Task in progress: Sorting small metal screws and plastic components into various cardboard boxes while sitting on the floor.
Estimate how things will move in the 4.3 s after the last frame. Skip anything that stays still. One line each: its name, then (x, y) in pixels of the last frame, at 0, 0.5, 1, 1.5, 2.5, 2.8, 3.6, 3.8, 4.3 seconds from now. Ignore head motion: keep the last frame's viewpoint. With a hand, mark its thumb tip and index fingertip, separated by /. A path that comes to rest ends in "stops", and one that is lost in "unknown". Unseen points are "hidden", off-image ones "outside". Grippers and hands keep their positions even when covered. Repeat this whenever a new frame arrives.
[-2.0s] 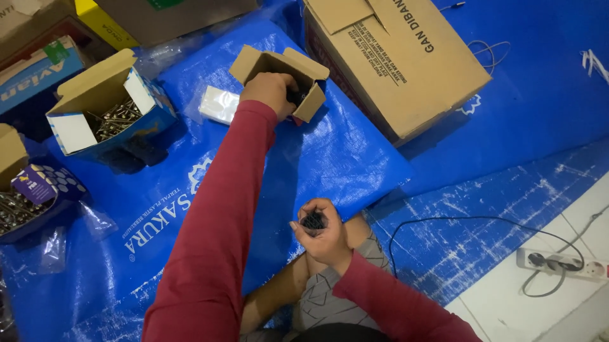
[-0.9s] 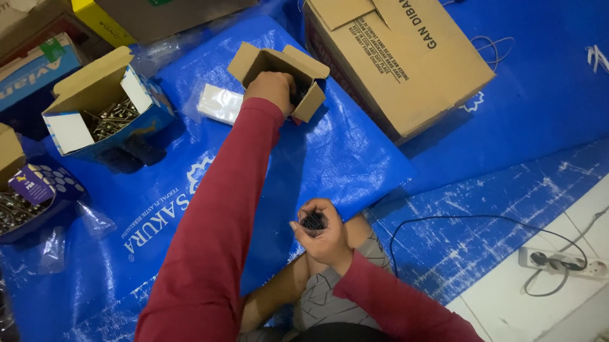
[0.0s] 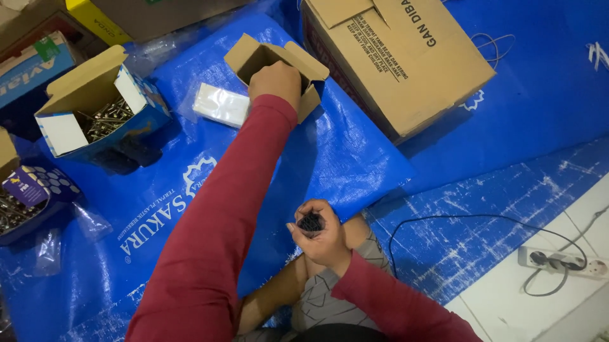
small clear bag of black screws: (310, 224) (311, 222) (311, 220) (303, 216) (132, 266) (138, 259) (134, 259) (130, 266) (126, 272)
small bunch of loose black screws: hidden hidden (262, 78) (175, 192) hidden hidden hidden hidden hidden
left hand: (287, 86)/(283, 85) (276, 80)/(278, 79) (264, 86)/(265, 74) (179, 192)/(177, 177) (142, 264)/(134, 257) (136, 278)/(133, 266) (105, 285)/(100, 281) (98, 281)/(95, 275) (111, 271)/(109, 263)
right hand: (291, 227)/(302, 211) (291, 225)/(301, 209) (292, 224)/(302, 209) (281, 218)/(294, 204) (127, 279)/(120, 269) (131, 274)/(127, 262) (129, 277)/(119, 262) (117, 291)/(117, 272) (113, 298)/(115, 280)

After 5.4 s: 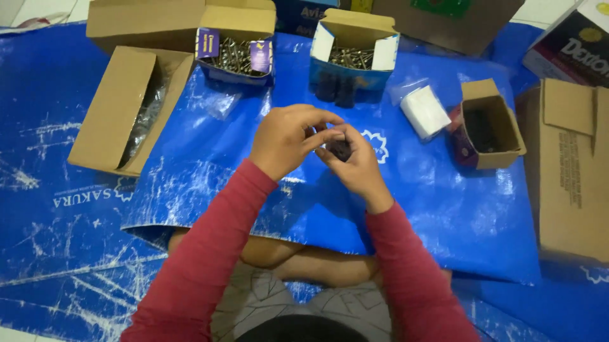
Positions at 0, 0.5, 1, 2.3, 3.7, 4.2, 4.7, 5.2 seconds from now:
small clear bag of black screws: (339, 149) (357, 148) (358, 153) (331, 151) (322, 143) (318, 147) (320, 150) (318, 156)
left hand: (338, 134)/(338, 124) (369, 134)/(367, 126) (370, 138)/(367, 134) (344, 163)/(333, 137) (325, 150)/(313, 128) (324, 154)/(319, 128) (326, 155)/(320, 138) (331, 162)/(325, 145)
right hand: (317, 151)/(324, 141) (331, 146)/(338, 130) (334, 152)/(345, 134) (333, 161)/(336, 115) (324, 159)/(333, 134) (323, 164)/(328, 124) (321, 166)/(326, 144) (322, 168)/(329, 150)

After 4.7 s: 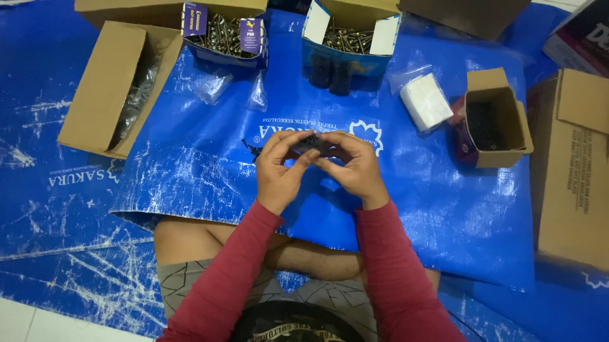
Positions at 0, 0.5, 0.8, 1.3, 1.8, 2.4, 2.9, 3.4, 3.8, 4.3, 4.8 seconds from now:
small clear bag of black screws: (311, 144) (309, 150) (314, 148) (309, 139) (309, 139) (309, 148) (304, 146) (304, 148) (314, 154) (318, 160) (323, 156)
left hand: (317, 150)/(311, 131) (322, 158)/(316, 139) (319, 154)/(312, 138) (310, 145)/(306, 127) (312, 148)/(306, 124) (325, 160)/(311, 125) (319, 149)/(313, 126) (326, 157)/(310, 136) (305, 161)/(302, 160) (319, 161)/(319, 158) (317, 158)/(320, 156)
right hand: (312, 161)/(318, 138) (314, 163)/(322, 143) (317, 162)/(325, 143) (322, 152)/(321, 138) (310, 162)/(321, 118) (317, 159)/(324, 139) (312, 160)/(317, 139) (312, 167)/(316, 137) (311, 178)/(310, 141) (300, 170)/(301, 154) (304, 165)/(302, 153)

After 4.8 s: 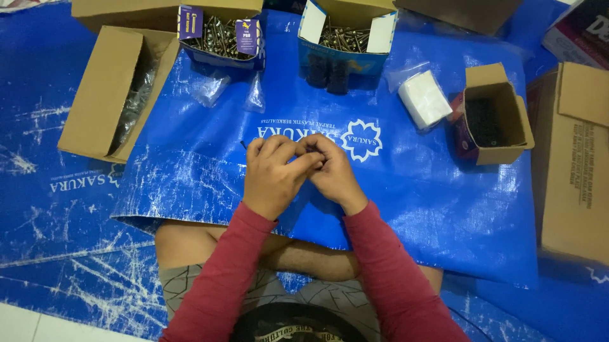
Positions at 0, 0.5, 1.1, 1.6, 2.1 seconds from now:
small bunch of loose black screws: (244, 145) (244, 145) (252, 151) stops
left hand: (314, 159)/(317, 158) (271, 147)/(268, 136) (264, 157)/(264, 154) (255, 160)/(253, 154) (248, 159)/(248, 155)
right hand: (302, 166)/(300, 154) (305, 152)/(312, 145) (300, 159)/(307, 153) stops

